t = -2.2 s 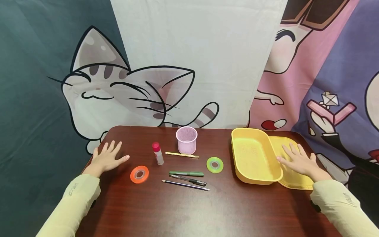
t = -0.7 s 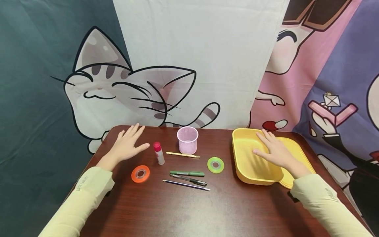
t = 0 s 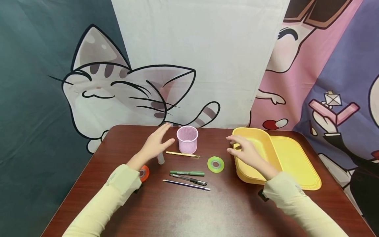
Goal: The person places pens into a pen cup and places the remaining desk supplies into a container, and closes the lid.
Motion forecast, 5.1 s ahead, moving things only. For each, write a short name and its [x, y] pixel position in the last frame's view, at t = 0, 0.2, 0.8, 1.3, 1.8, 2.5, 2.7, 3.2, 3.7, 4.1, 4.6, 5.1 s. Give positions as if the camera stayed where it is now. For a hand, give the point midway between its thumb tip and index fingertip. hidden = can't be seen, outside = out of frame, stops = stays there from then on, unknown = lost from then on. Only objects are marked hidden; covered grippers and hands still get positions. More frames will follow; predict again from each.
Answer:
yellow pen: [183, 154] [183, 154] [183, 154] [183, 154] [183, 154] [184, 155] [184, 155] [185, 156] [191, 157] [198, 154] [204, 135] [202, 129]
left hand: [172, 132] [178, 134] [185, 134] stops
right hand: [227, 144] [219, 146] [202, 151] [198, 154] [195, 156] [195, 158] [195, 159] [197, 160] [204, 157] [215, 152] [222, 137] [217, 128]

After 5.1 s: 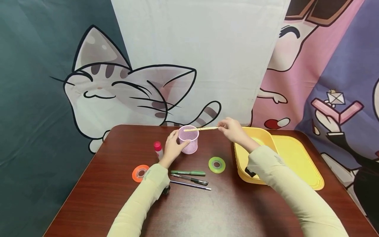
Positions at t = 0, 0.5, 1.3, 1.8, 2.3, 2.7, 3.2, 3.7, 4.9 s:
yellow pen: [203, 129] [198, 129] [197, 133] [195, 134] [192, 132] stops
right hand: [218, 128] [211, 126] [203, 126] [199, 127] [200, 127] [200, 130] [198, 138] [197, 148] [197, 171]

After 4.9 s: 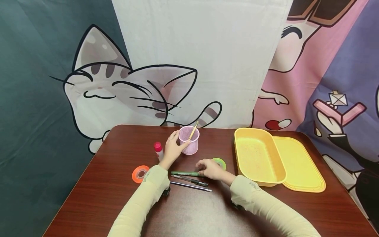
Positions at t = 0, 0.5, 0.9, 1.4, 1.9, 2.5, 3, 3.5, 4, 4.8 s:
green pen: [188, 174] [189, 174] [189, 173] [189, 174] [189, 173] [192, 168] [197, 154] [200, 142] [201, 133] [199, 129]
right hand: [197, 172] [199, 177] [199, 178] [199, 175] [200, 173] [205, 166] [211, 153] [214, 143] [214, 134] [209, 124]

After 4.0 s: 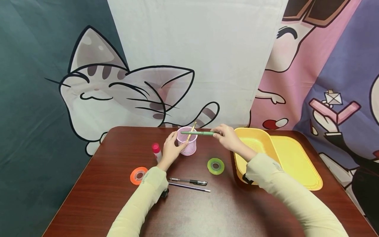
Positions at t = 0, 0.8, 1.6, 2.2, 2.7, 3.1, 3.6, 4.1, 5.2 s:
green pen: [198, 133] [196, 130] [196, 132] [194, 133] [193, 135] [192, 136] [190, 133] stops
right hand: [212, 134] [207, 124] [202, 120] [195, 125] [192, 129] [192, 130] [196, 131] [198, 137] [196, 155]

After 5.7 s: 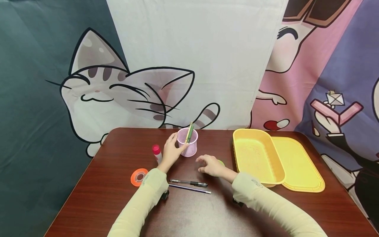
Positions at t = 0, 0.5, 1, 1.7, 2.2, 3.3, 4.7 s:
black gel pen: [189, 183] [189, 183] [189, 183] [188, 186] [190, 182] [201, 152] [203, 129]
right hand: [197, 167] [198, 178] [200, 185] [203, 189] [205, 184] [218, 154] [215, 118]

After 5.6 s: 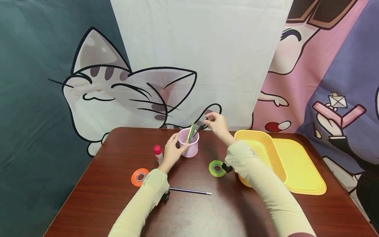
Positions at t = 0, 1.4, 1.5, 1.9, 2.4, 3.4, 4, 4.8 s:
right hand: [204, 120] [199, 129] [200, 130] [200, 135] [200, 145] [202, 176] [204, 192] [206, 194]

